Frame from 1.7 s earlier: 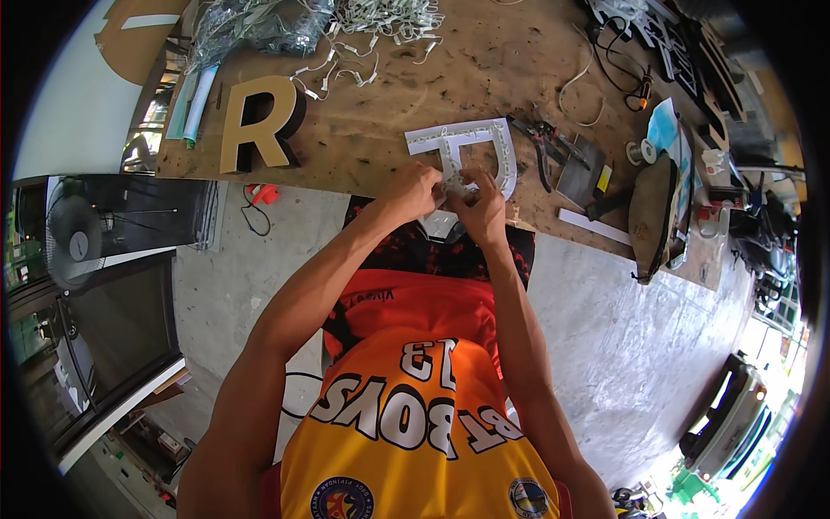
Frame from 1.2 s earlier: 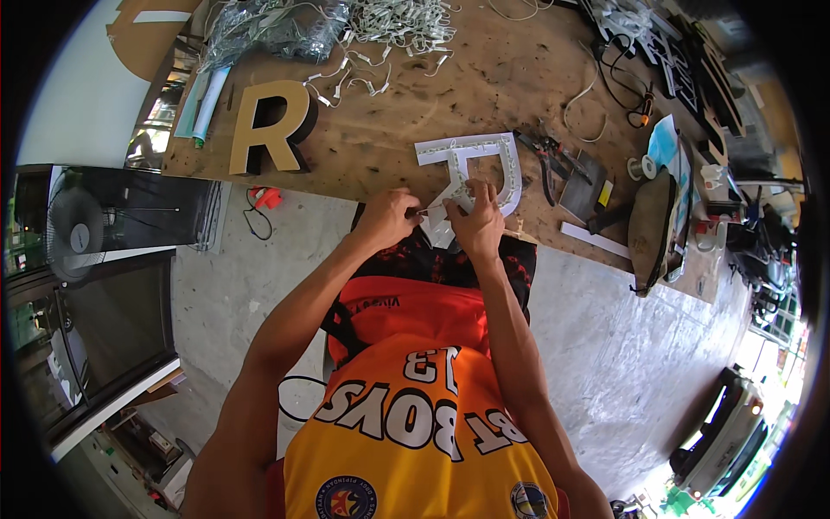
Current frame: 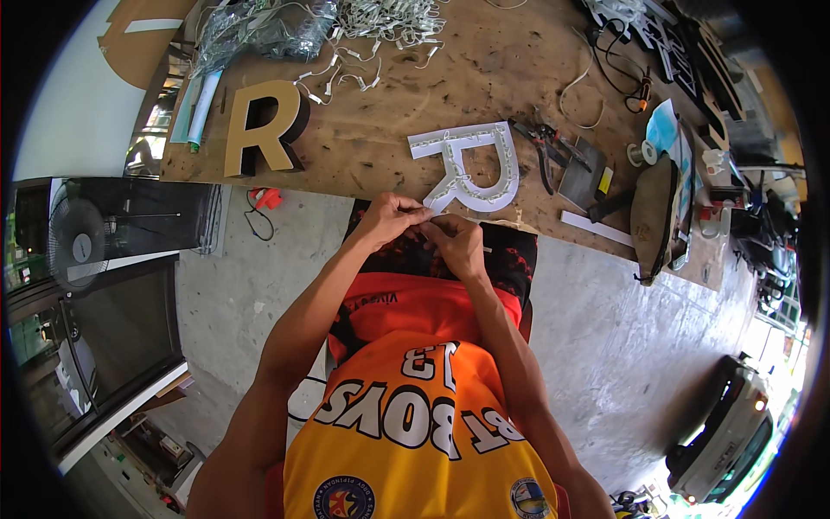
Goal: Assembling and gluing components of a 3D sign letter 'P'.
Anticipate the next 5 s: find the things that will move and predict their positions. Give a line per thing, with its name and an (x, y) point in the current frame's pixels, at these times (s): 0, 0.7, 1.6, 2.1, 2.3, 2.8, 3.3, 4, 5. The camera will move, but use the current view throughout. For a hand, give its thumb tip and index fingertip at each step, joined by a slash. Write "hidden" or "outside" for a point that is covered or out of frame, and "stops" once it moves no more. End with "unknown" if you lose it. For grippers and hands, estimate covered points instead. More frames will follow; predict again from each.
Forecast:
white letter R panel with LED modules: (464, 165) (465, 169) (465, 169) (465, 168) (462, 186) (452, 178) (455, 173) (448, 166) (423, 144)
left hand: (427, 213)/(428, 215) (431, 202)/(429, 203) (437, 204)/(428, 202) (415, 162)/(402, 171) (403, 168)/(394, 168) (406, 194)/(410, 182) (417, 188)/(414, 164) (425, 183)/(427, 172) (407, 188)/(416, 168)
right hand: (426, 225)/(426, 227) (439, 235)/(449, 220) (431, 230)/(443, 205) (436, 217)/(431, 225) (451, 238)/(449, 247) (468, 231)/(465, 235) (477, 224)/(473, 220) (459, 179)/(462, 169) (416, 189)/(415, 184)

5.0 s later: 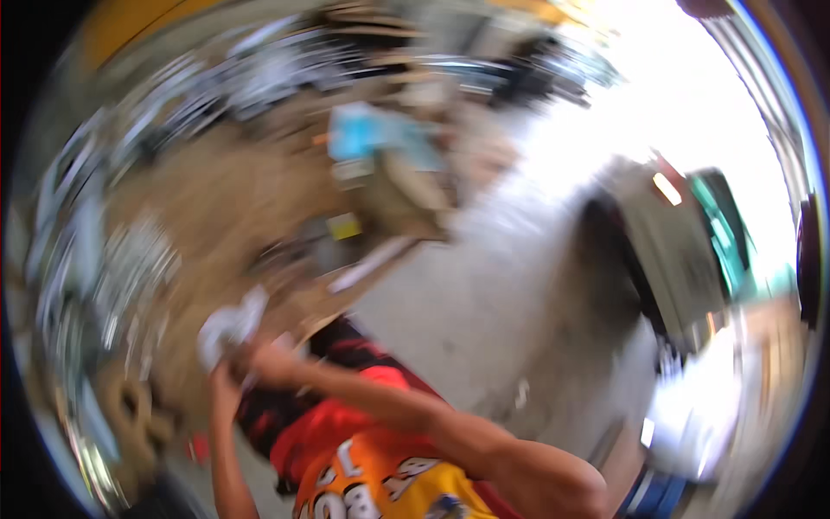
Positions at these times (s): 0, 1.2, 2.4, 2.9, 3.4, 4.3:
white letter R panel with LED modules: (231, 332) (245, 311) (242, 324) (250, 327) stops
left hand: (249, 370)/(242, 352) (236, 350)/(235, 345) (238, 351)/(240, 344) (252, 347)/(245, 346) stops
right hand: (257, 363)/(253, 360) (453, 379)/(461, 374) unknown

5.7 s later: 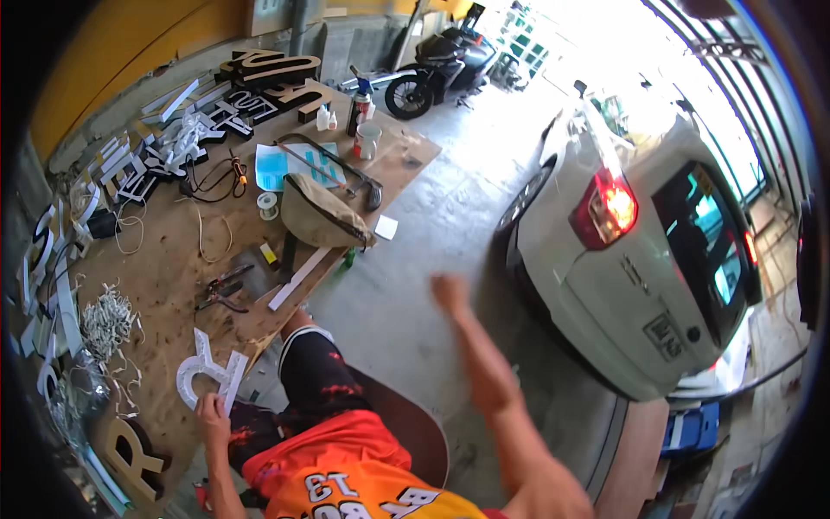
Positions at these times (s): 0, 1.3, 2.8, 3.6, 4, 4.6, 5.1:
left hand: (220, 401)/(218, 403) (222, 395)/(220, 392) (223, 398)/(223, 393) (233, 402)/(224, 392) (228, 403)/(225, 394) (235, 408)/(228, 399) (235, 401)/(225, 393)
right hand: (433, 275)/(440, 287) (238, 389)/(228, 382) (236, 387)/(228, 386) (235, 386)/(227, 384) (235, 388)/(227, 385) (236, 389)/(227, 386) (234, 383)/(226, 382)

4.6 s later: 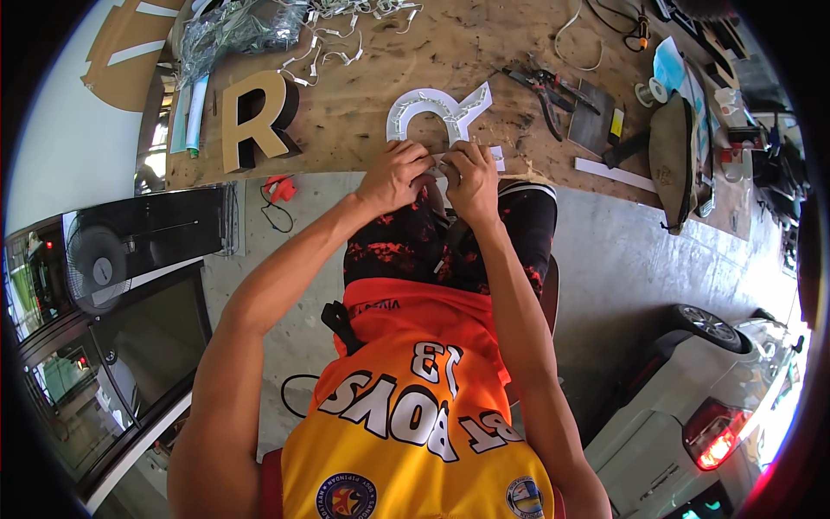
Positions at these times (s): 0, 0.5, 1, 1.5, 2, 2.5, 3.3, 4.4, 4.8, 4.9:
left hand: (427, 180)/(432, 167) (437, 176)/(436, 159) (459, 161)/(458, 144) (446, 161)/(447, 121) (443, 159)/(447, 121) (445, 163)/(457, 123) (455, 166)/(452, 158) (458, 163)/(457, 151) (451, 156)/(456, 148) (454, 154)/(458, 148)
right hand: (450, 168)/(448, 158) (459, 164)/(452, 154) (470, 156)/(470, 154) (470, 155)/(454, 148) (465, 149)/(465, 145) (485, 163)/(481, 149) (469, 172)/(470, 151) (477, 156)/(491, 154) (481, 152)/(484, 149) (483, 157)/(483, 150)

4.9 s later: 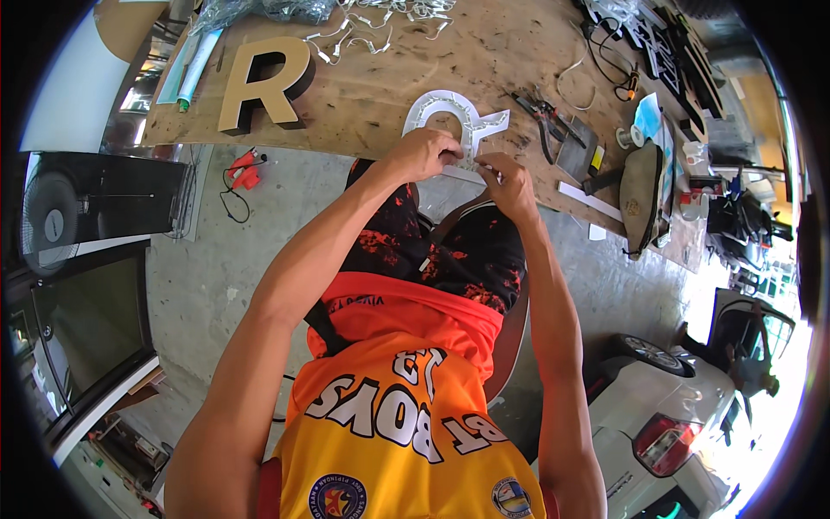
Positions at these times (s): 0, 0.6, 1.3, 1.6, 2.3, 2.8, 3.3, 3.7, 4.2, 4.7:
left hand: (451, 160)/(456, 155) (447, 154)/(447, 151) (467, 169)/(469, 159) (463, 163)/(466, 161) (459, 156)/(473, 154) (459, 166)/(466, 161) (456, 160)/(464, 156) stops

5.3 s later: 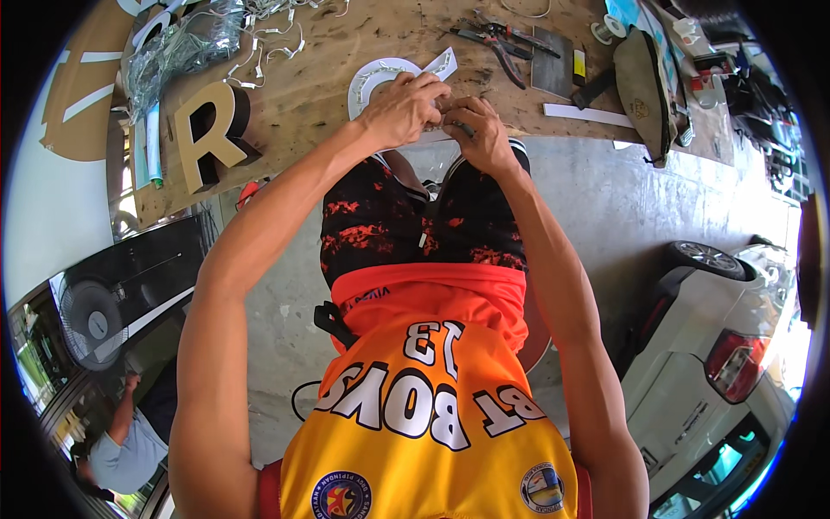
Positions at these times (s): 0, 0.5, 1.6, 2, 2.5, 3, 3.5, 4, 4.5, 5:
left hand: (420, 122)/(430, 122) (424, 136)/(422, 128) (427, 133)/(427, 128) (431, 134)/(430, 127) (434, 132)/(433, 127) (391, 117)/(391, 103) (383, 149)/(381, 129) (380, 141)/(381, 132) (384, 143)/(383, 128) (385, 130)/(392, 126)
right hand: (449, 129)/(446, 119) (451, 131)/(441, 119) (447, 127)/(439, 123) (448, 122)/(445, 119) (452, 117)/(454, 117) (455, 126)/(452, 121) (412, 133)/(406, 121) (396, 132)/(395, 126) (407, 116)/(407, 110) (414, 129)/(411, 114)

